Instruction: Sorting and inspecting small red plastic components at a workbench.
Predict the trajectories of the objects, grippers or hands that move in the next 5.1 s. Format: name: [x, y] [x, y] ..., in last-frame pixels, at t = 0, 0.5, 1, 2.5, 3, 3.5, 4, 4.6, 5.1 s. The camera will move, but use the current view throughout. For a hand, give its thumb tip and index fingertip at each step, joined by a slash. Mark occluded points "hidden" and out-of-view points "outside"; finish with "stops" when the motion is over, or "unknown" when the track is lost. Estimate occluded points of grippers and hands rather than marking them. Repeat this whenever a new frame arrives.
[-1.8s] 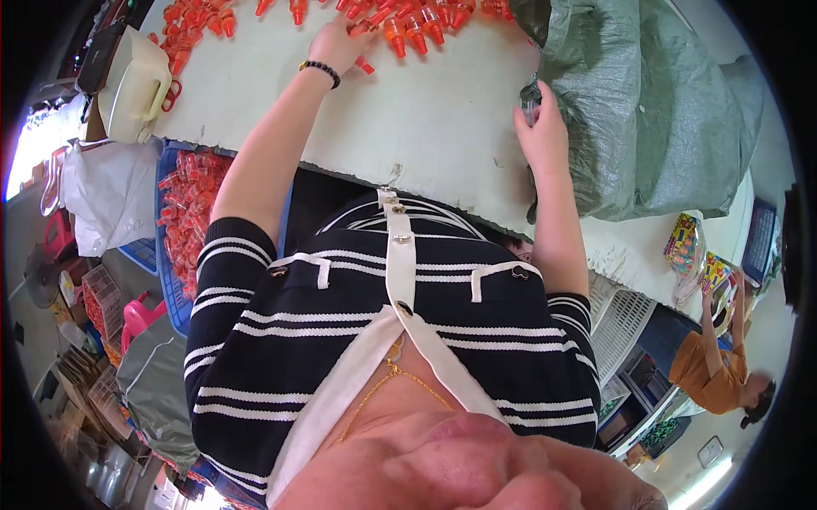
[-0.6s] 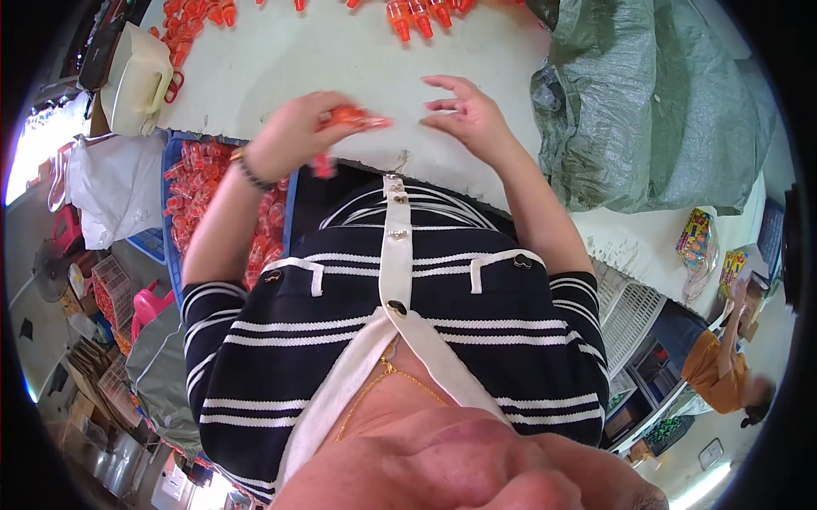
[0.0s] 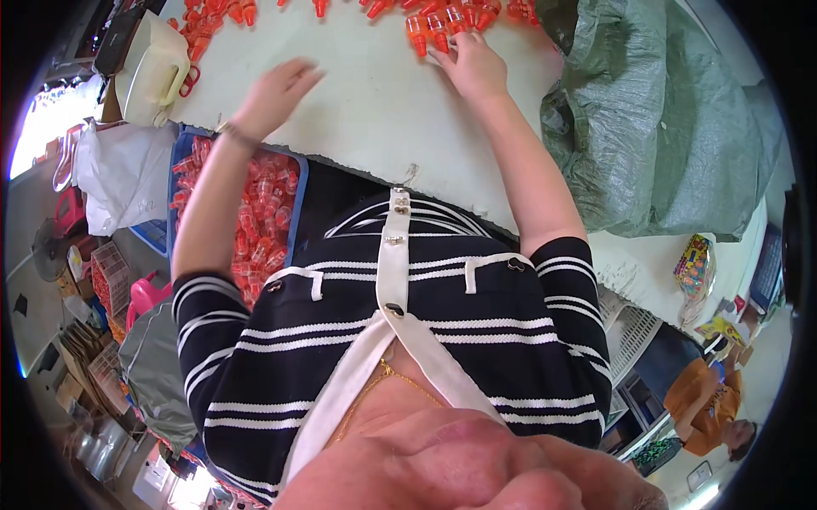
pair of red plastic bottles: [428, 31] [423, 64] [418, 97] [437, 134] [453, 145] [421, 112] [424, 109] [431, 123] [241, 163]
clear plastic cap: hidden hidden [552, 119] [464, 127] [466, 142] [442, 88] [442, 85] [454, 108] [256, 152]
clear plastic cap: hidden hidden hidden hidden hidden [563, 92] [463, 115] [430, 144] hidden
left hand: [314, 79]/[306, 68] [432, 63]/[415, 46] [422, 78]/[429, 81] [440, 146]/[449, 123] [448, 150]/[463, 128] [418, 86]/[427, 97] [423, 84]/[427, 96] [435, 130]/[427, 101] [248, 172]/[237, 152]
right hand: [439, 51]/[453, 40] [443, 80]/[449, 71] [544, 123]/[556, 105] [472, 119]/[455, 133] [477, 131]/[461, 142] [562, 101]/[560, 88] [457, 123]/[459, 102] [434, 123]/[421, 138] [448, 86]/[451, 77]

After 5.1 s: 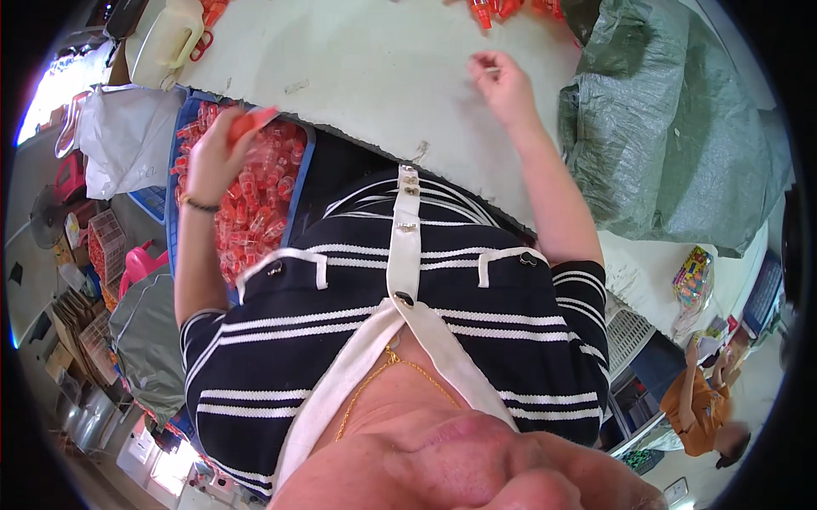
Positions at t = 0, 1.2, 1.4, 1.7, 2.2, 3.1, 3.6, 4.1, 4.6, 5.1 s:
pair of red plastic bottles: hidden [413, 47] [425, 83] [433, 87] [401, 98] [419, 108] [433, 113] [439, 115] [452, 127] [434, 87]
clear plastic cap: hidden hidden hidden hidden hidden [553, 101] [492, 96] [470, 102] [466, 126] [451, 68]
green woven sack: [664, 131] [664, 131] [664, 131] [664, 131] [688, 170] [668, 119] stops
left hand: [254, 135]/[245, 114] [399, 43]/[390, 16] [418, 76]/[421, 59] [436, 81]/[441, 66] [405, 71]/[414, 83] [418, 86]/[434, 94] [432, 85]/[449, 104] [442, 87]/[456, 108] [449, 129]/[458, 105] [426, 64]/[434, 73]
right hand: [466, 67]/[469, 59] [465, 66]/[472, 64] [464, 81]/[470, 77] [469, 93]/[476, 88] [644, 135]/[663, 134] [545, 108]/[556, 87] [483, 106]/[490, 82] [463, 112]/[469, 90] [480, 111]/[465, 116] [553, 100]/[573, 92]

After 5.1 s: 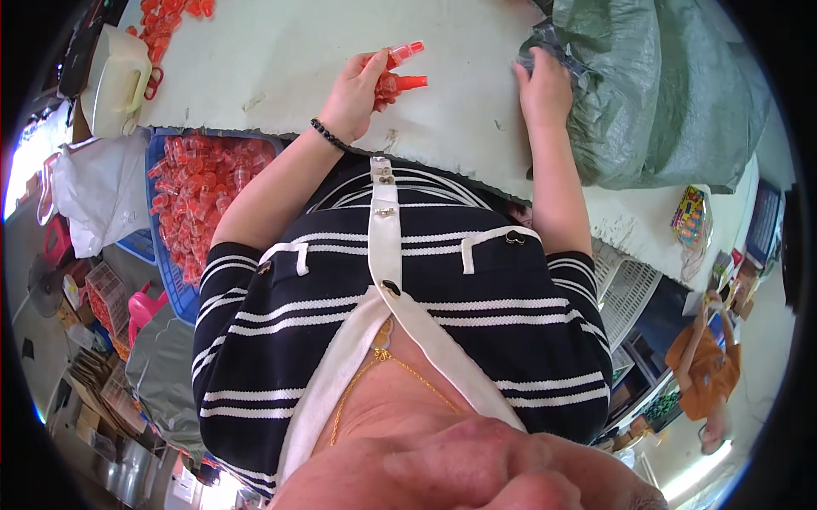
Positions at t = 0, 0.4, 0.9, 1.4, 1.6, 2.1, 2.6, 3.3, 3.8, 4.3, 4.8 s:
pair of red plastic bottles: [393, 74] [394, 73] [395, 63] [261, 118] [174, 226] hidden hidden hidden hidden hidden hidden
clear plastic cap: [407, 51] [408, 48] [415, 46] [264, 100] hidden hidden hidden hidden hidden hidden hidden
clear plastic cap: [526, 61] [427, 84] [415, 85] [286, 127] hidden hidden hidden hidden hidden hidden hidden
bunch of red plastic bottles: hidden hidden hidden hidden hidden hidden hidden outside outside [372, 7] [389, 18]
left hand: [381, 52]/[391, 59] [383, 49]/[389, 57] [400, 62]/[388, 49] [264, 115]/[260, 108] [178, 216]/[170, 220] [257, 157]/[233, 152] [228, 235]/[209, 233] [224, 65]/[206, 49] outside [357, 41]/[341, 5] [277, 44]/[279, 24]
right hand: [519, 64]/[538, 53] [422, 99]/[423, 71] [404, 97]/[404, 78] [394, 91]/[387, 81] [404, 79]/[396, 73] [410, 77]/[403, 71] [410, 79]/[402, 72] outside outside [422, 1]/outside [436, 44]/[424, 31]

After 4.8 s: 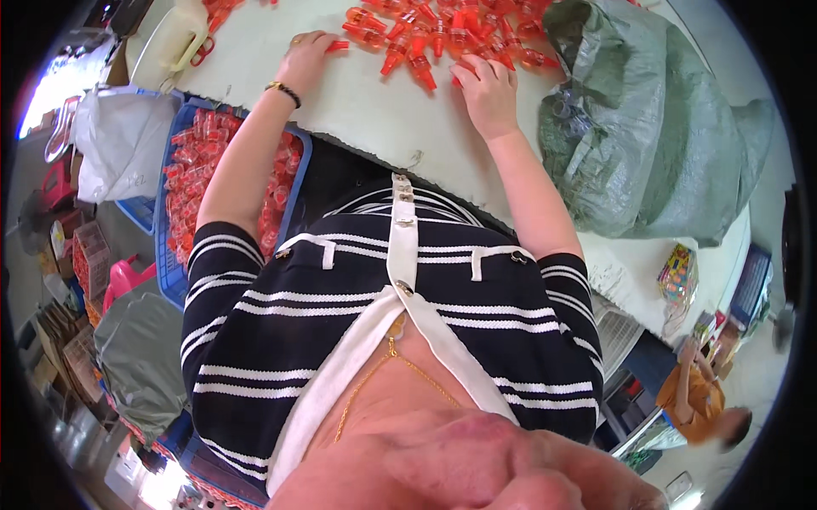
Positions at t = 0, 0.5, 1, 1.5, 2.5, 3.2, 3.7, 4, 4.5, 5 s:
pair of red plastic bottles: hidden [428, 117] [417, 115] [424, 125] [440, 130] [424, 108] [424, 104] [429, 106] [432, 128] [210, 165]
clear plastic cap: hidden hidden [575, 124] [567, 103] [456, 128] [443, 87] [443, 82] [447, 82] [457, 118] hidden
clear plastic cap: hidden hidden hidden hidden hidden [505, 108] [447, 118] [440, 121] hidden hidden
left hand: [326, 50]/[333, 33] [416, 94]/[431, 98] [413, 97]/[427, 104] [425, 107]/[436, 112] [451, 127]/[447, 117] [423, 90]/[430, 101] [428, 84]/[430, 95] [433, 89]/[429, 94] [429, 136]/[429, 104] [214, 177]/[206, 156]
right hand: [466, 81]/[459, 68] [463, 118]/[468, 102] [577, 134]/[594, 121] [559, 114]/[573, 100] [461, 124]/[455, 119] [498, 120]/[507, 98] [446, 133]/[444, 106] [437, 134]/[438, 107] [428, 136]/[414, 148] [485, 104]/[476, 85]

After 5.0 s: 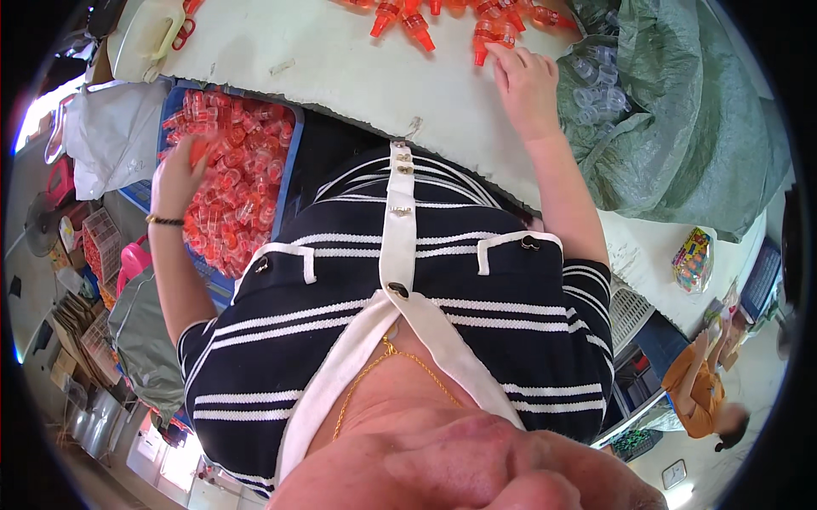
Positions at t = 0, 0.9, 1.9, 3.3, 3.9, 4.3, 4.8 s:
pair of red plastic bottles: hidden [460, 62] [432, 79] [428, 67] [436, 48] [322, 75] hidden
clear plastic cap: hidden hidden [506, 61] [445, 43] [460, 29] [341, 47] hidden
clear plastic cap: hidden hidden hidden [533, 56] [440, 77] [338, 94] hidden
left hand: [206, 159]/[196, 139] [452, 58]/[453, 43] [432, 57]/[447, 67] [427, 48]/[437, 61] [437, 54]/[427, 39] [321, 77]/[311, 56] [179, 197]/[163, 189]
right hand: [498, 67]/[487, 47] [478, 80]/[484, 66] [495, 66]/[509, 46] [520, 68]/[532, 47] [439, 82]/[443, 70] [449, 72]/[458, 60] [494, 50]/[520, 39]

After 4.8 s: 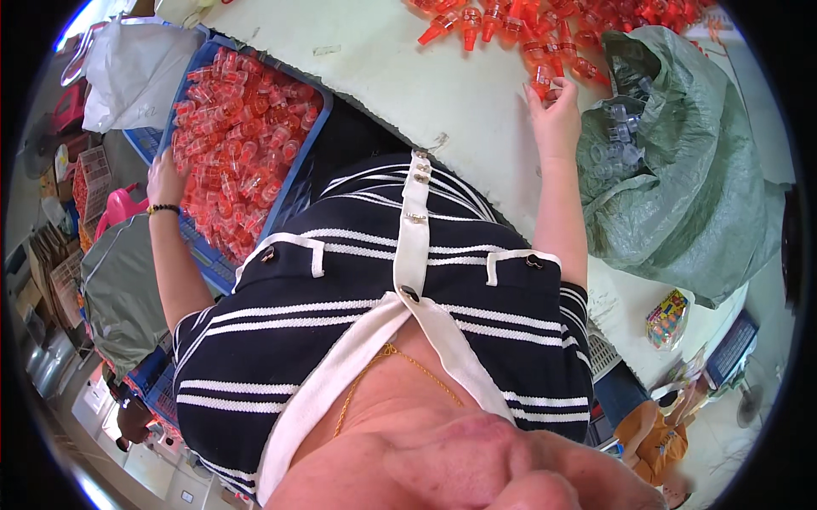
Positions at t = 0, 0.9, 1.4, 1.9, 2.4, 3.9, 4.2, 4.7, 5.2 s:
pair of red plastic bottles: hidden [475, 103] [457, 96] [472, 104] [481, 108] [476, 77] [462, 80] hidden hidden
red plastic bottle: hidden hidden hidden hidden hidden hidden hidden [538, 49] [540, 69]
clear plastic cap: hidden hidden [609, 108] [522, 104] [512, 107] [499, 62] [489, 75] hidden hidden
clear plastic cap: hidden hidden hidden hidden hidden [485, 101] [461, 107] hidden hidden
left hand: [186, 154]/[172, 141] [480, 95]/[486, 90] [461, 72]/[468, 81] [484, 77]/[489, 100] [495, 105]/[485, 92] [478, 61]/[466, 53] [464, 77]/[457, 56] [208, 133]/[196, 112] [473, 18]/[454, 3]
right hand: [530, 87]/[555, 82] [499, 111]/[510, 93] [606, 112]/[619, 98] [518, 110]/[537, 85] [502, 110]/[505, 100] [471, 104]/[483, 86] [461, 104]/[461, 94] [529, 56]/[545, 53] [525, 76]/[539, 78]

